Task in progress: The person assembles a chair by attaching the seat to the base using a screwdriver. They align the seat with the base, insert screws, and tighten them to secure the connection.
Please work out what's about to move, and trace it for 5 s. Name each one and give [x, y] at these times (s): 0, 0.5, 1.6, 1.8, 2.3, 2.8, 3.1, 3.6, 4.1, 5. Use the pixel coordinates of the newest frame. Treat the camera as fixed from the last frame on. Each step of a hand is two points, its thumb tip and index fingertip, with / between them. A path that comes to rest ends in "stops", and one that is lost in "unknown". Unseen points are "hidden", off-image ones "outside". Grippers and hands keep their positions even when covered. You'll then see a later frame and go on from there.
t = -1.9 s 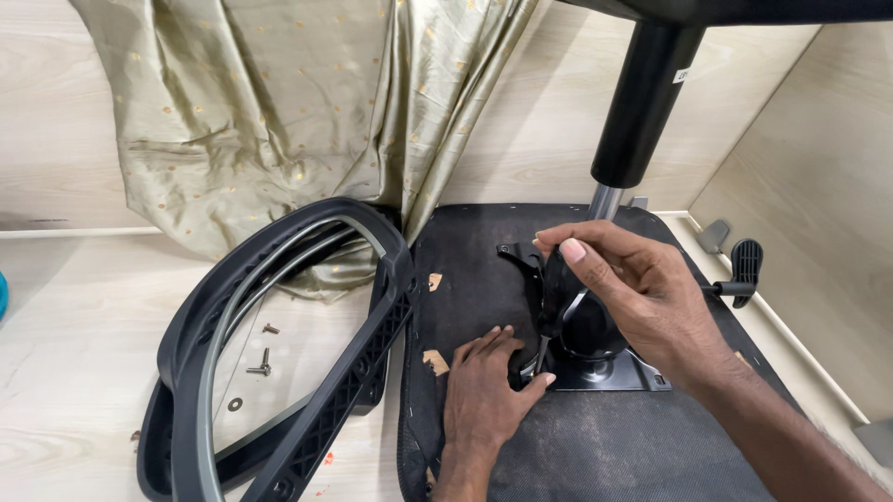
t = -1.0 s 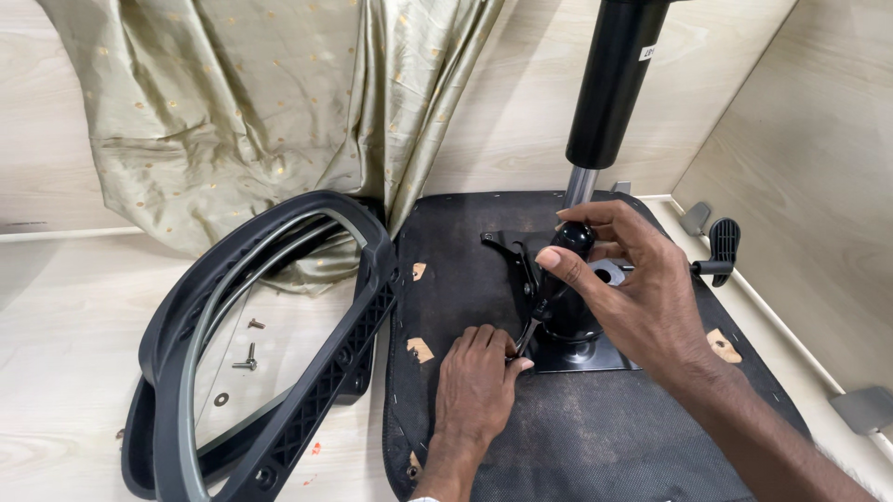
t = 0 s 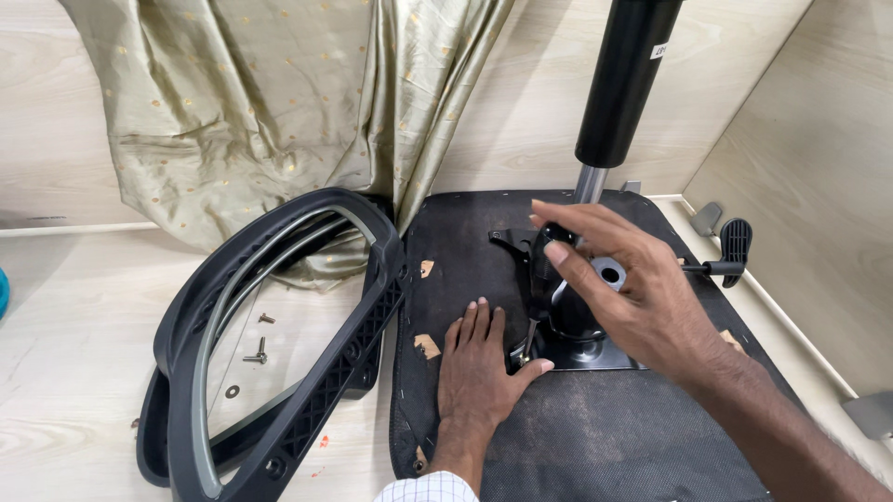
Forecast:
left hand: [555, 364]/[496, 313] [555, 364]/[497, 318] [565, 388]/[502, 317] [564, 385]/[502, 318] [562, 379]/[502, 318] unknown
right hand: [552, 256]/[538, 216] [561, 256]/[550, 229] [564, 262]/[558, 228] [572, 256]/[557, 225] [577, 258]/[564, 224] [572, 263]/[567, 230] [575, 264]/[572, 227] [572, 262]/[567, 229] [576, 257]/[565, 225] [565, 260]/[560, 230]

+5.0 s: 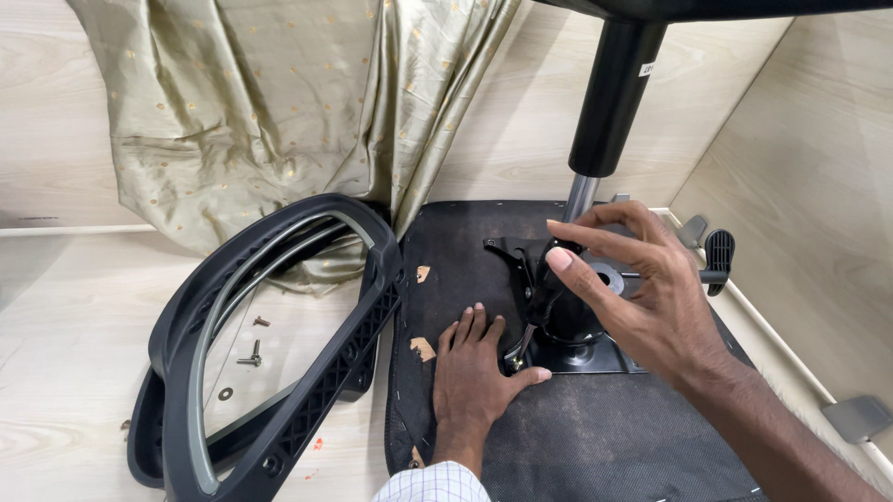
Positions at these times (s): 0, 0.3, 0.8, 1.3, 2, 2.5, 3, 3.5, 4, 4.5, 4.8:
left hand: [557, 380]/[497, 324] [556, 380]/[497, 324] [556, 379]/[497, 324] [555, 381]/[496, 324] [557, 379]/[496, 324] [547, 380]/[517, 338] [540, 377]/[515, 343] [539, 375]/[516, 345] [541, 373]/[514, 340] [533, 362]/[514, 342] [526, 359]/[511, 343]
right hand: [561, 267]/[556, 239] [566, 264]/[560, 235] [560, 275]/[559, 236] [558, 279]/[554, 239] [564, 269]/[552, 236] [561, 273]/[556, 239] [560, 282]/[555, 240] [558, 288]/[551, 245] [574, 273]/[564, 230] stops

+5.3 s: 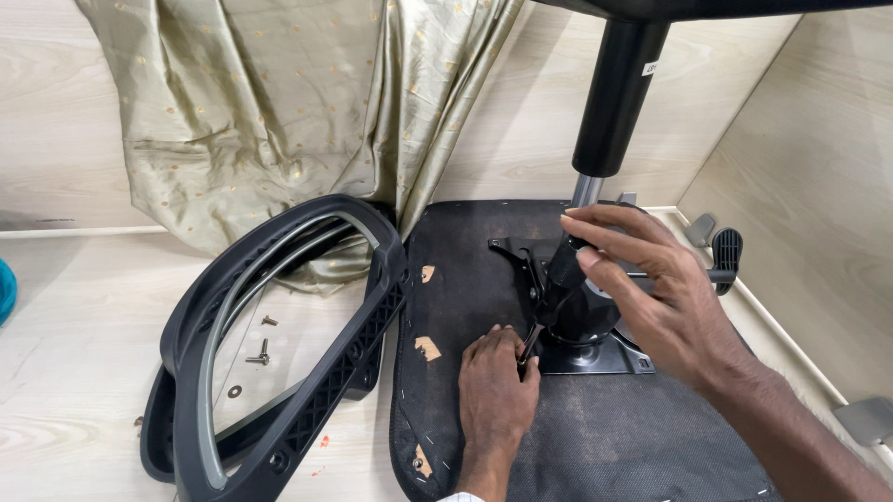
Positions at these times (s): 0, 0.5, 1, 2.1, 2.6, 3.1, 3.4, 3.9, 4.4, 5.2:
right hand: [579, 265]/[569, 234] [576, 275]/[569, 239] [588, 260]/[577, 237] [568, 272]/[571, 251] [574, 278]/[575, 255] [577, 282]/[580, 254] [594, 271]/[586, 246] [586, 265]/[576, 246] [573, 274]/[564, 249] [584, 275]/[577, 250]

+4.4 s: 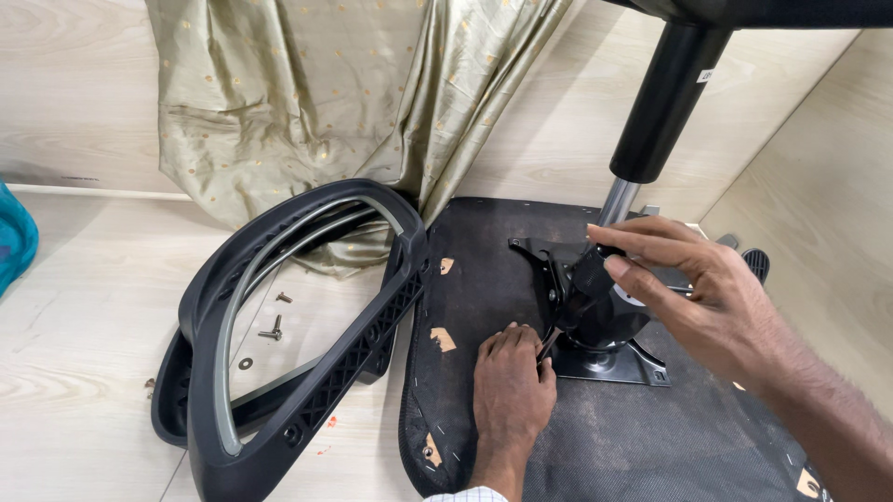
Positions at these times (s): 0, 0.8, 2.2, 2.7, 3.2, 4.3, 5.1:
left hand: [546, 361]/[535, 344] [545, 358]/[533, 339] [545, 360]/[534, 341] [545, 360]/[534, 341] [544, 372]/[526, 331] [478, 350]/[455, 318] [475, 346]/[456, 318]
right hand: [606, 274]/[597, 249] [617, 275]/[609, 251] [613, 273]/[605, 242] [607, 270]/[604, 248] [614, 269]/[597, 239] [585, 243]/[569, 251] [579, 251]/[576, 233]

